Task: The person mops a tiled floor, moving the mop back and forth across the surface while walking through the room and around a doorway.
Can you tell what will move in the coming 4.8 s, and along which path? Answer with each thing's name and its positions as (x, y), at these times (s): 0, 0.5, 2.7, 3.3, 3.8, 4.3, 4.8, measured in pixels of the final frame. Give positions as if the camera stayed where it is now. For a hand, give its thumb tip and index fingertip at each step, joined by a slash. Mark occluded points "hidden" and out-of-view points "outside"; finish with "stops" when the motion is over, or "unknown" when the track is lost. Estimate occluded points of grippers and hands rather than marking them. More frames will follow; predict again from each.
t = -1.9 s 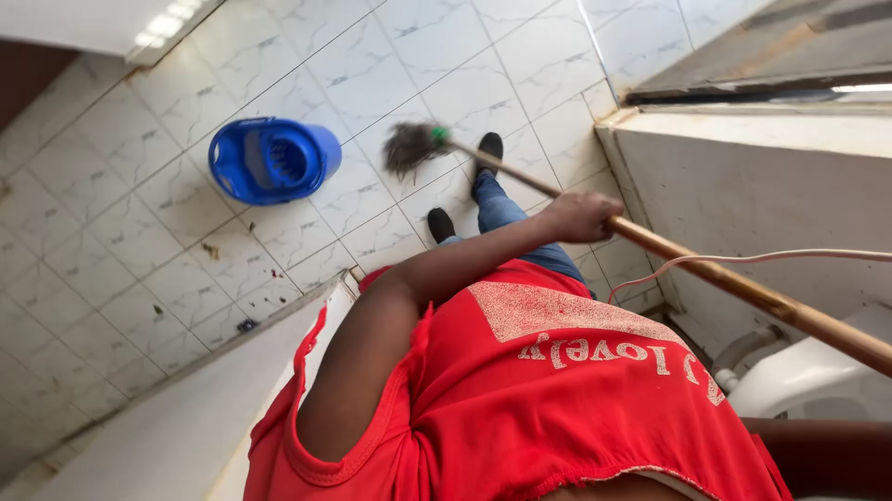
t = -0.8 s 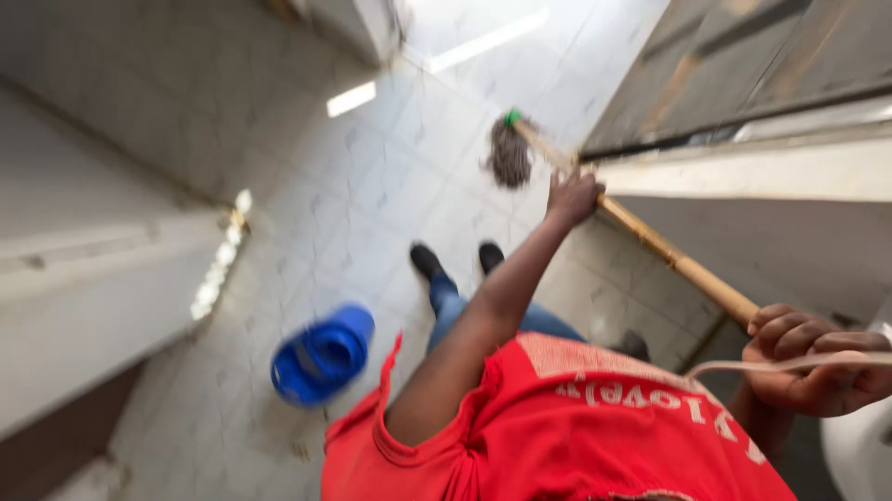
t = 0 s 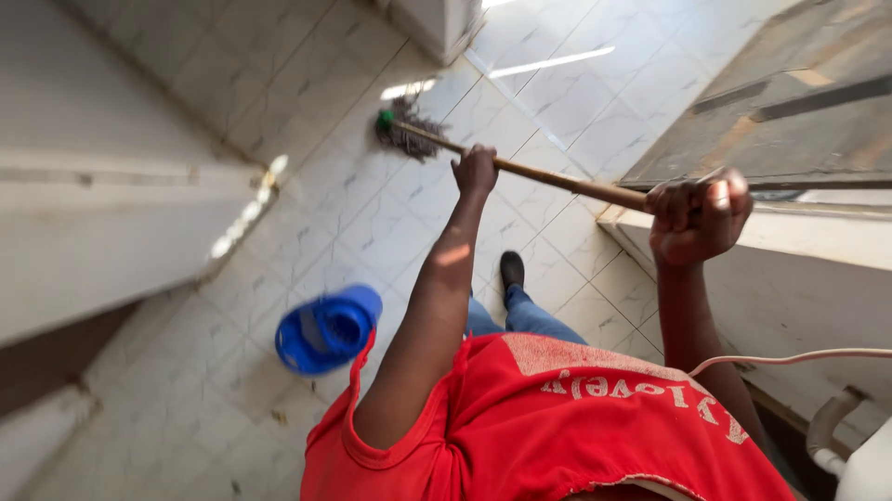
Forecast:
string mop with wooden handle: (513, 167) (432, 224) (536, 240) (446, 270) (555, 254) (516, 228) (434, 204)
left hand: (492, 160)/(494, 159) (428, 222)/(426, 219) (525, 246)/(521, 242) (448, 268)/(447, 265) (535, 256)/(532, 250) (516, 205)/(516, 207) (441, 175)/(440, 172)
right hand: (720, 185)/(708, 205) (597, 189)/(602, 209) unknown

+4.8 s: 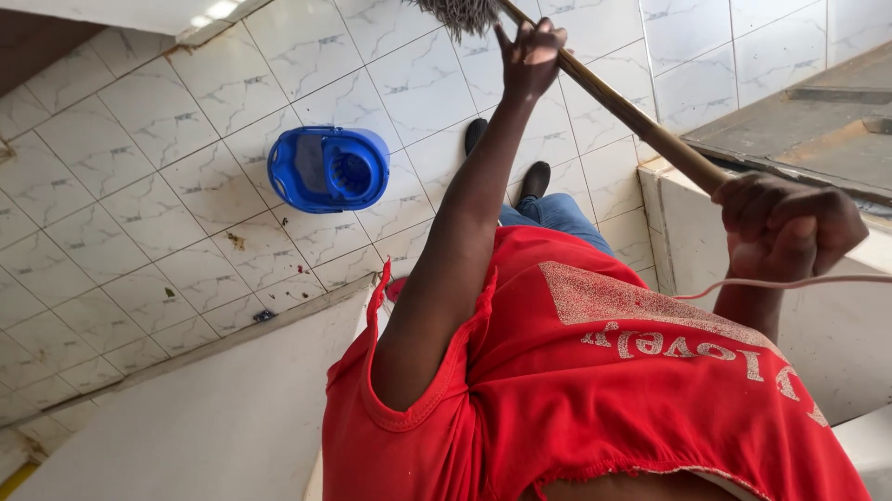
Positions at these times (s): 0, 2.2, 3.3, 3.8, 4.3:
string mop with wooden handle: (577, 71) (670, 205) (722, 267) (646, 248) (468, 302)
left hand: (557, 43)/(559, 38) (634, 185)/(616, 177) (711, 270)/(708, 261) (635, 256)/(629, 245) (471, 290)/(464, 283)
right hand: (806, 228)/(776, 230) outside/(850, 412) unknown

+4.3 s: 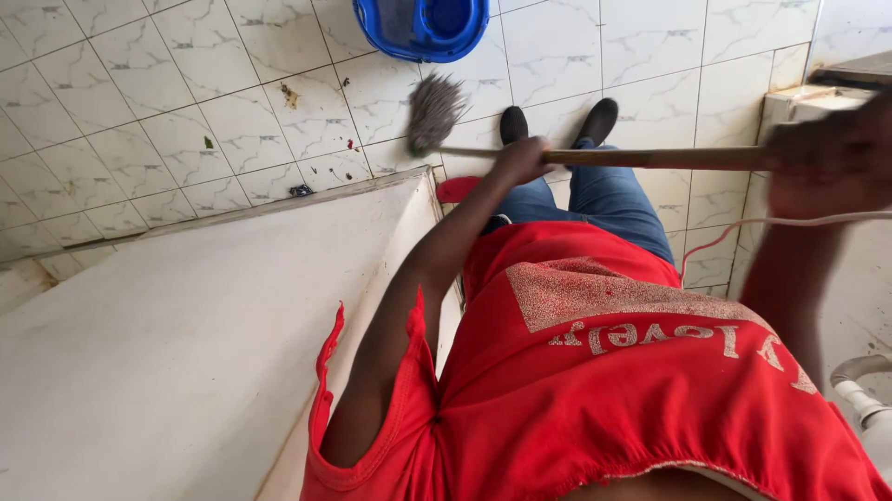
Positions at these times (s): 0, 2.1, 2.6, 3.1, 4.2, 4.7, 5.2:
string mop with wooden handle: (564, 157) (728, 205) (730, 242) (736, 245) (594, 222) (663, 277) (799, 305)
left hand: (555, 167)/(547, 158) (706, 177)/(700, 177) (731, 228)/(734, 223) (710, 236)/(708, 229) (569, 221)/(562, 214) (649, 273)/(647, 263) (760, 284)/(767, 275)
right hand: (882, 145)/(840, 174) (887, 446)/(861, 450) unknown

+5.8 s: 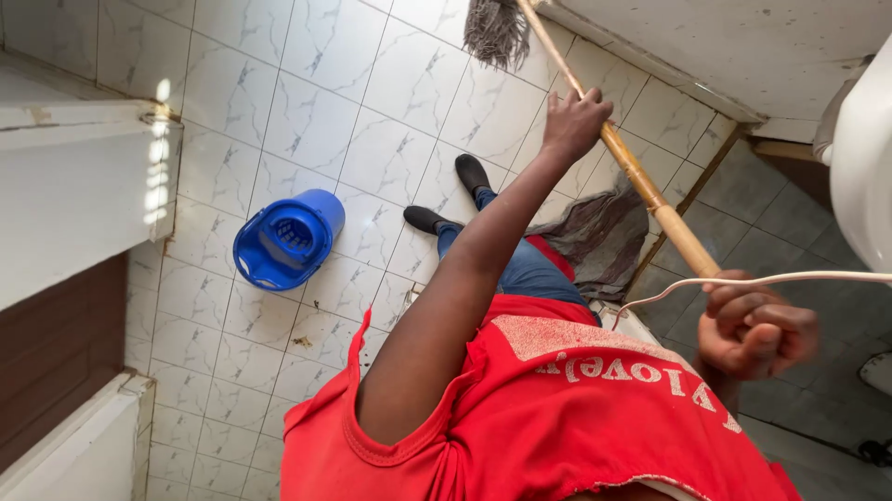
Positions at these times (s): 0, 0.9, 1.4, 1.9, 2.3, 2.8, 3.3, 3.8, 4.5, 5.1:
string mop with wooden handle: (616, 145) (602, 124) (479, 122) (316, 187) (322, 207) (321, 179) (270, 159) (226, 221) (290, 240) (368, 209)
left hand: (609, 118)/(603, 114) (581, 112)/(582, 109) (476, 113)/(480, 109) (332, 166)/(333, 164) (347, 183)/(345, 178) (356, 143)/(353, 143) (294, 126)/(297, 125) (255, 198)/(250, 200) (278, 241)/(278, 250) (350, 195)/(342, 209)
right hand: (773, 332)/(757, 316) (817, 259)/(800, 264) (739, 153)/(713, 167) (409, 162)/(415, 174) (399, 220)/(411, 231) (381, 237)/(402, 236) (304, 189)/(326, 189) (274, 156)/(284, 164) outside/(561, 28) unknown

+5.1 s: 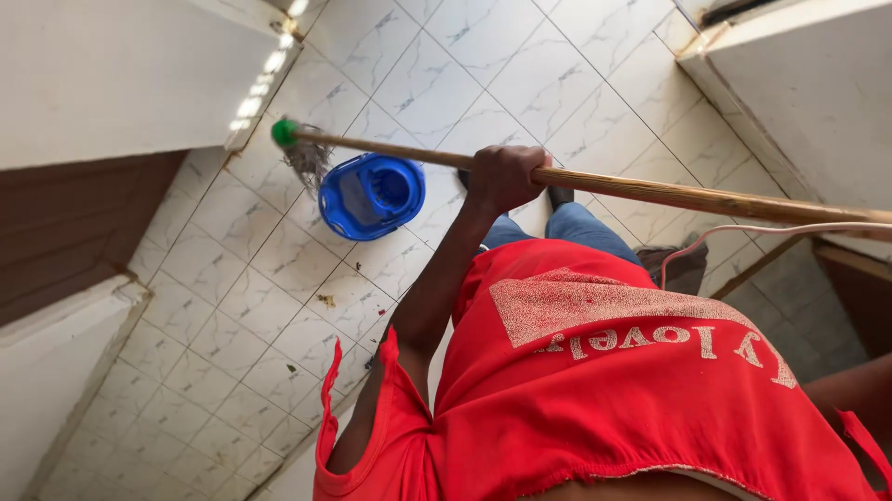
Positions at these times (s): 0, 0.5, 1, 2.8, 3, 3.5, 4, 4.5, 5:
string mop with wooden handle: (560, 178) (626, 150) (554, 123) (475, 201) (502, 177) (533, 136) (447, 126) (435, 6) outside
left hand: (549, 158)/(529, 170) (622, 133)/(614, 119) (548, 100)/(551, 106) (464, 179)/(446, 196) (498, 158)/(475, 165) (536, 126)/(527, 122) (455, 126)/(446, 123) (451, 36)/(446, 36) outside

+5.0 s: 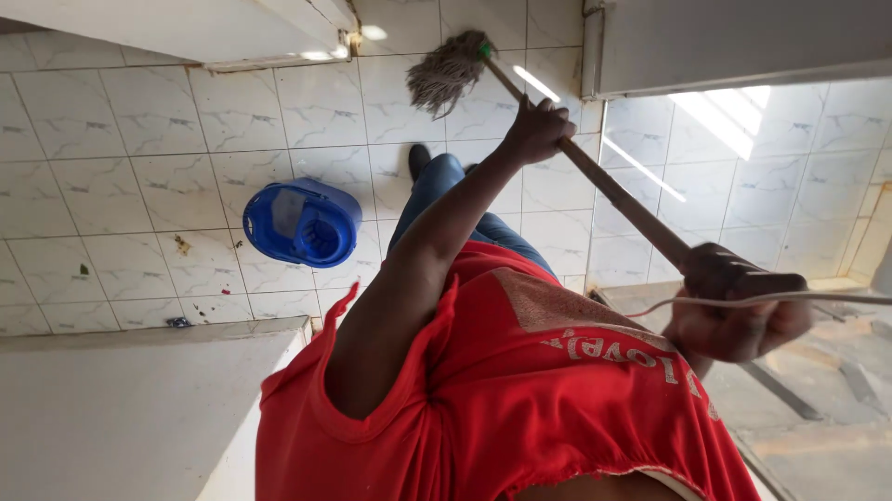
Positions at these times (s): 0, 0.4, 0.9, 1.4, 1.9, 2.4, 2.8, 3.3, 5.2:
string mop with wooden handle: (577, 156) (544, 12) outside outside outside outside outside outside outside
left hand: (566, 148)/(563, 144) (541, 24)/(535, 22) outside outside outside outside outside outside outside
right hand: (789, 299)/(764, 288) (759, 70)/(730, 91) outside outside unknown

